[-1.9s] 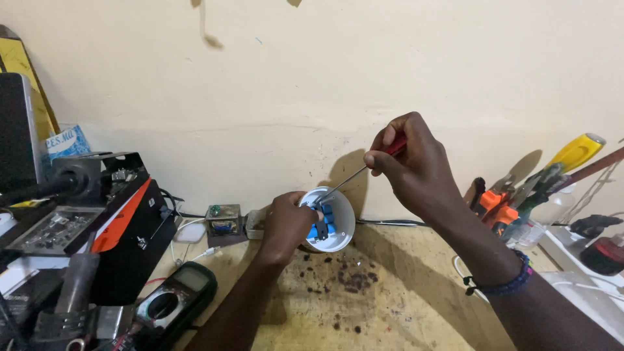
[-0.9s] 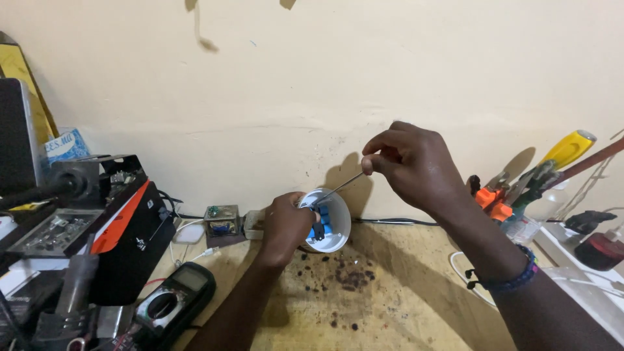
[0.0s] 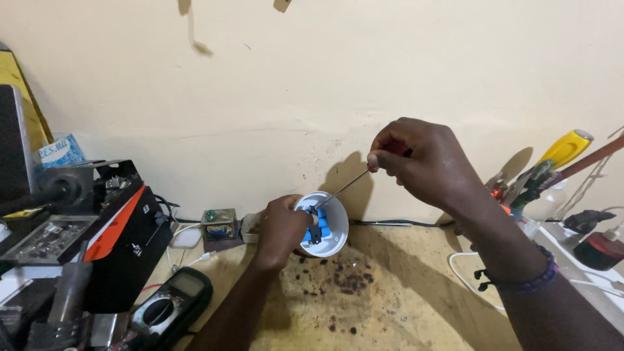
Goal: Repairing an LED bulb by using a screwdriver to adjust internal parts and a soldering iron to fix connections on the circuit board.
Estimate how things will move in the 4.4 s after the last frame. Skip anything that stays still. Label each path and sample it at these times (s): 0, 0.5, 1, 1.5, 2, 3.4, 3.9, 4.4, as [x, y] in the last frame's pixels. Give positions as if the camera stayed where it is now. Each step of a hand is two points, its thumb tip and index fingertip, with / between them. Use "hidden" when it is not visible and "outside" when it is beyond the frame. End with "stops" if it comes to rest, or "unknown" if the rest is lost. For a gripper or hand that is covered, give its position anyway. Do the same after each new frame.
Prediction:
red-handled screwdriver: [365, 173] [361, 172] [358, 173] [385, 178] [397, 214] hidden [389, 254] [380, 204]
thin metal tweezers: [384, 223] [384, 223] [384, 223] [384, 223] [384, 223] hidden [388, 236] [382, 234]
left hand: [317, 221]/[310, 201] [318, 219]/[307, 201] [318, 218]/[306, 199] [315, 216]/[304, 197] [322, 219]/[315, 198] [330, 214]/[324, 192] [319, 215]/[312, 196] [319, 217]/[313, 199]
right hand: [377, 158]/[373, 153] [371, 157]/[369, 152] [368, 158]/[363, 155] [391, 166]/[389, 153] [379, 198]/[372, 169] [323, 208]/[322, 201] [364, 219]/[361, 210] [363, 189]/[366, 178]

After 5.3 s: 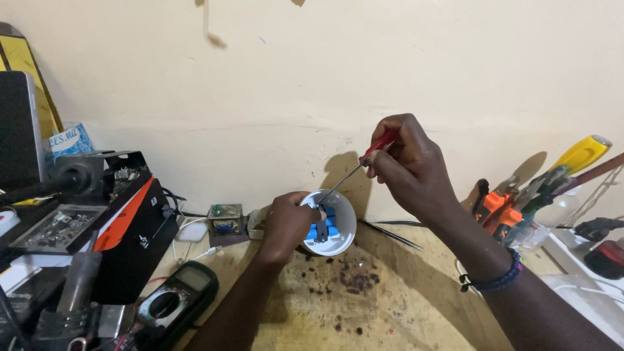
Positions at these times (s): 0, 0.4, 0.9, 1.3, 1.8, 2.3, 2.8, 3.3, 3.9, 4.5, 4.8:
right hand: [376, 156]/[375, 138] [377, 156]/[376, 138] [364, 150]/[354, 148] [371, 148]/[368, 138] [370, 160]/[363, 146] [368, 157]/[367, 141] [374, 154]/[372, 147] [369, 157]/[366, 151] [369, 155]/[367, 149] [365, 153]/[357, 141] [362, 157]/[351, 139]

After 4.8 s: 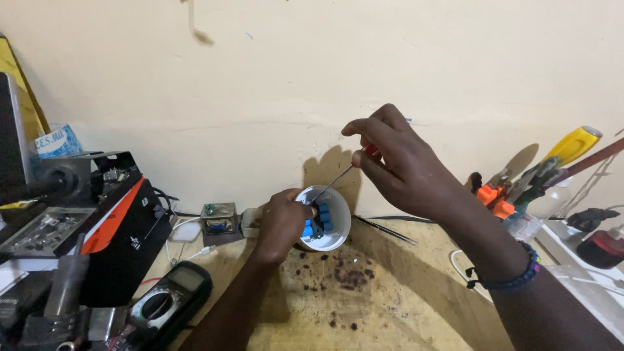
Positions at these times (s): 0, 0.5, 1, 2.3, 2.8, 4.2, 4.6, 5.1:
white LED bulb housing with blue batteries: [323, 218] [324, 219] [324, 219] [322, 216] [321, 233] [328, 231] [331, 230] [334, 226]
red-handled screwdriver: [351, 168] [353, 173] [353, 172] [404, 244] [397, 278] stops
left hand: [317, 210]/[309, 193] [320, 211]/[311, 195] [319, 211]/[313, 194] [315, 168]/[318, 185] [323, 185]/[327, 203] [324, 185]/[322, 194] [285, 176]/[306, 193] [286, 176]/[300, 198]
right hand: [356, 153]/[344, 135] [354, 157]/[352, 142] [358, 158]/[351, 149] [381, 199]/[371, 193] [352, 243]/[340, 219] [359, 206]/[354, 198] [346, 185]/[340, 175] [195, 230]/[194, 228]

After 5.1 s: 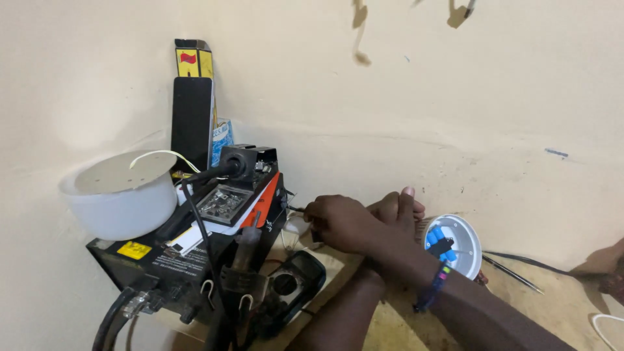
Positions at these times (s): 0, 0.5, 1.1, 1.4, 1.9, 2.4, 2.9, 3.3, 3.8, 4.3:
white LED bulb housing with blue batteries: [450, 247] [448, 249] [451, 245] [452, 252] [455, 238] [453, 242] [454, 245] [453, 243] [448, 249] [465, 250]
small translucent glue stick piece: hidden hidden hidden hidden hidden hidden hidden hidden [413, 175] [442, 191]
left hand: [406, 188]/[415, 212] [414, 192]/[421, 216] [421, 196]/[420, 219] [422, 198]/[417, 218] [433, 199]/[422, 222] [425, 199]/[424, 219] [425, 202]/[421, 223] [428, 197]/[422, 219] [404, 186]/[409, 199] [447, 199]/[440, 182]
right hand: [314, 223]/[311, 220] [320, 223]/[317, 221] [343, 233]/[333, 240] [369, 205]/[361, 202] [306, 222]/[300, 214] [300, 216]/[292, 215] [295, 219]/[299, 213] [293, 202]/[297, 199] [423, 174]/[418, 167] [447, 196]/[434, 192]

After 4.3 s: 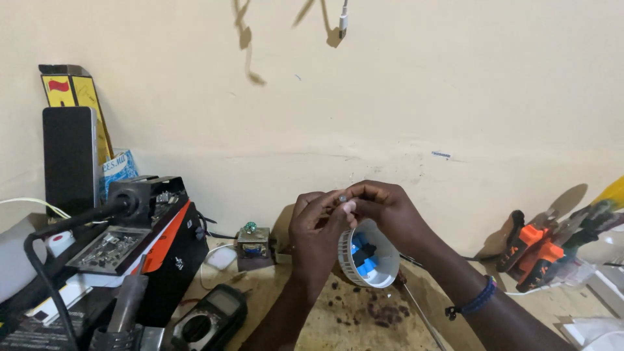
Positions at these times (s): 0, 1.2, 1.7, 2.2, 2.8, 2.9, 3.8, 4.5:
white LED bulb housing with blue batteries: [369, 254] [366, 246] [364, 258] [346, 256] [368, 257] [369, 256] [375, 253] [369, 248]
black soldering iron: hidden [86, 210] [201, 118] [439, 169] [441, 202] [439, 205] [431, 209] [431, 210]
small translucent glue stick piece: [343, 199] [342, 205] [339, 208] [336, 211] [349, 223] [349, 222] hidden [365, 238]
left hand: [347, 206]/[340, 190] [346, 212]/[349, 203] [355, 232]/[348, 224] [342, 221]/[347, 199] [362, 229]/[351, 220] [363, 225]/[348, 220] [378, 229]/[377, 219] [355, 240]/[364, 232]
right hand: [349, 203]/[338, 200] [64, 222]/[82, 219] [200, 102]/[200, 102] [478, 131]/[465, 144] [477, 175]/[462, 182] [474, 176]/[460, 184] [452, 184]/[447, 192] [451, 184]/[446, 192]

